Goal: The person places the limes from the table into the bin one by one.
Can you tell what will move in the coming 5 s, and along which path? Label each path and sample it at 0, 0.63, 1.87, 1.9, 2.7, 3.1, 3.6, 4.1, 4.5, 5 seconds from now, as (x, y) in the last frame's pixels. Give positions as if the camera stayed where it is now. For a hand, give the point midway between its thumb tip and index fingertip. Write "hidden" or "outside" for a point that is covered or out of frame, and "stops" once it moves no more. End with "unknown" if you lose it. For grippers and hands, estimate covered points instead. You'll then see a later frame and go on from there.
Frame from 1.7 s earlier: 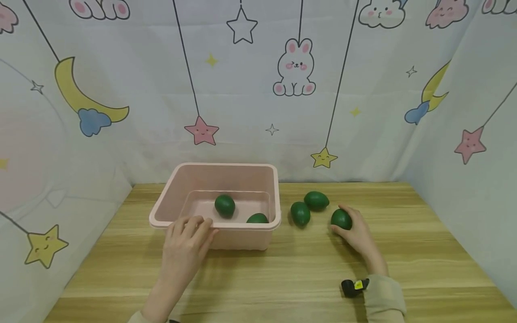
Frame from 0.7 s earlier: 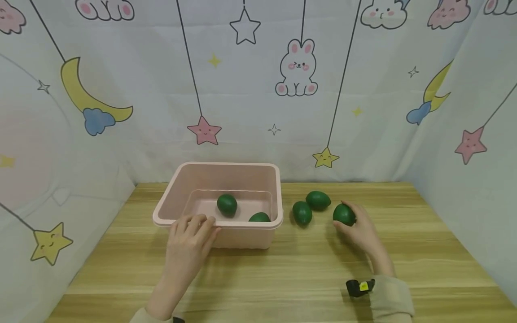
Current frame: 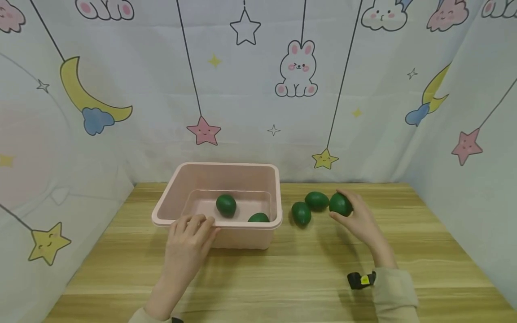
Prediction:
green lime: (341, 205) (329, 195) (301, 184) (301, 184) (282, 182) (274, 182) (267, 186) (262, 191) (259, 193) (259, 194)
right hand: (328, 200) (316, 192) (288, 182) (287, 182) (269, 183) (261, 183) (254, 188) (250, 193) (247, 195) (247, 196)

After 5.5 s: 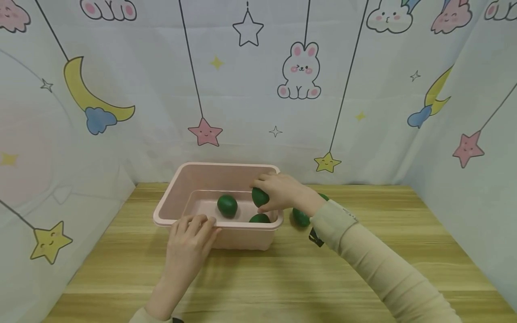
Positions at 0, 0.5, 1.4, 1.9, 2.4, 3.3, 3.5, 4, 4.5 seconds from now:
green lime: (261, 196) (262, 197) (248, 208) stops
right hand: (250, 198) (251, 199) (255, 197) (258, 198) (263, 195) (279, 193) (283, 194) (289, 197) (291, 202)

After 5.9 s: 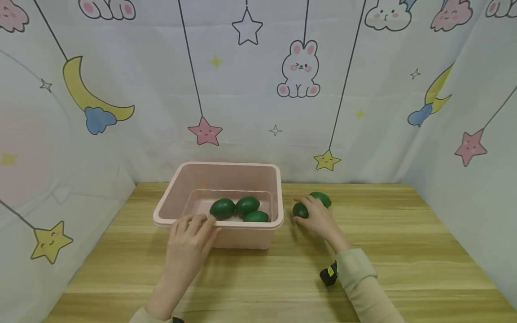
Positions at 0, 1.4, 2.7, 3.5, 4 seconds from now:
green lime: (301, 213) (302, 212) (302, 207) (300, 198) (299, 190)
right hand: (289, 207) (290, 209) (290, 203) (287, 195) (286, 188)

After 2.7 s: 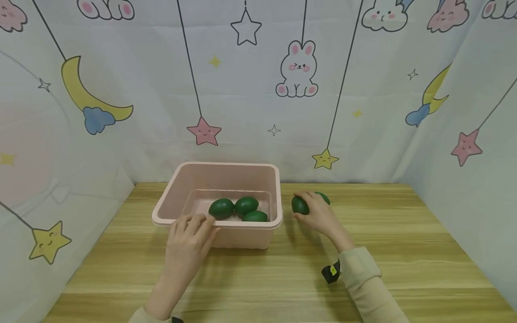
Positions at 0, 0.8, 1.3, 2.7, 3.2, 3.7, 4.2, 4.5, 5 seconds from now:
green lime: (301, 206) (298, 198) (297, 190) (273, 181) (265, 184) (261, 188) (260, 192) (258, 199) (259, 209)
right hand: (288, 203) (286, 195) (285, 188) (261, 179) (253, 184) (249, 189) (249, 192) (252, 188) (263, 179)

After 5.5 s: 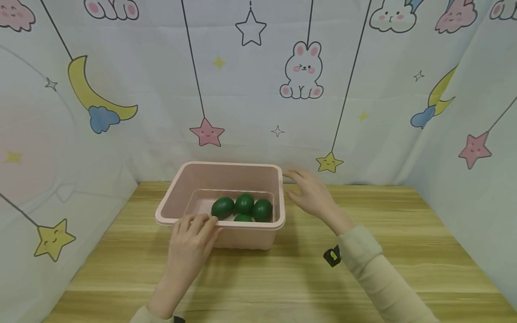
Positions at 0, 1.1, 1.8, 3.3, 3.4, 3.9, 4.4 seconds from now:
green lime: (323, 200) (323, 200) (316, 200) (318, 197) (318, 196) (315, 189) (306, 182)
right hand: (279, 182) (299, 191) (305, 196) (309, 195) (309, 194) (304, 187) (294, 179)

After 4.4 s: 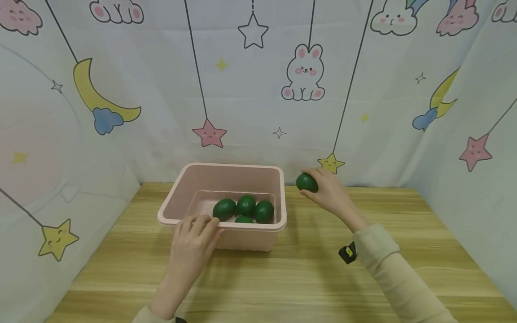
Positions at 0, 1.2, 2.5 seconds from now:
green lime: (307, 183) (271, 183) (253, 204)
right hand: (295, 180) (260, 184) (244, 203)

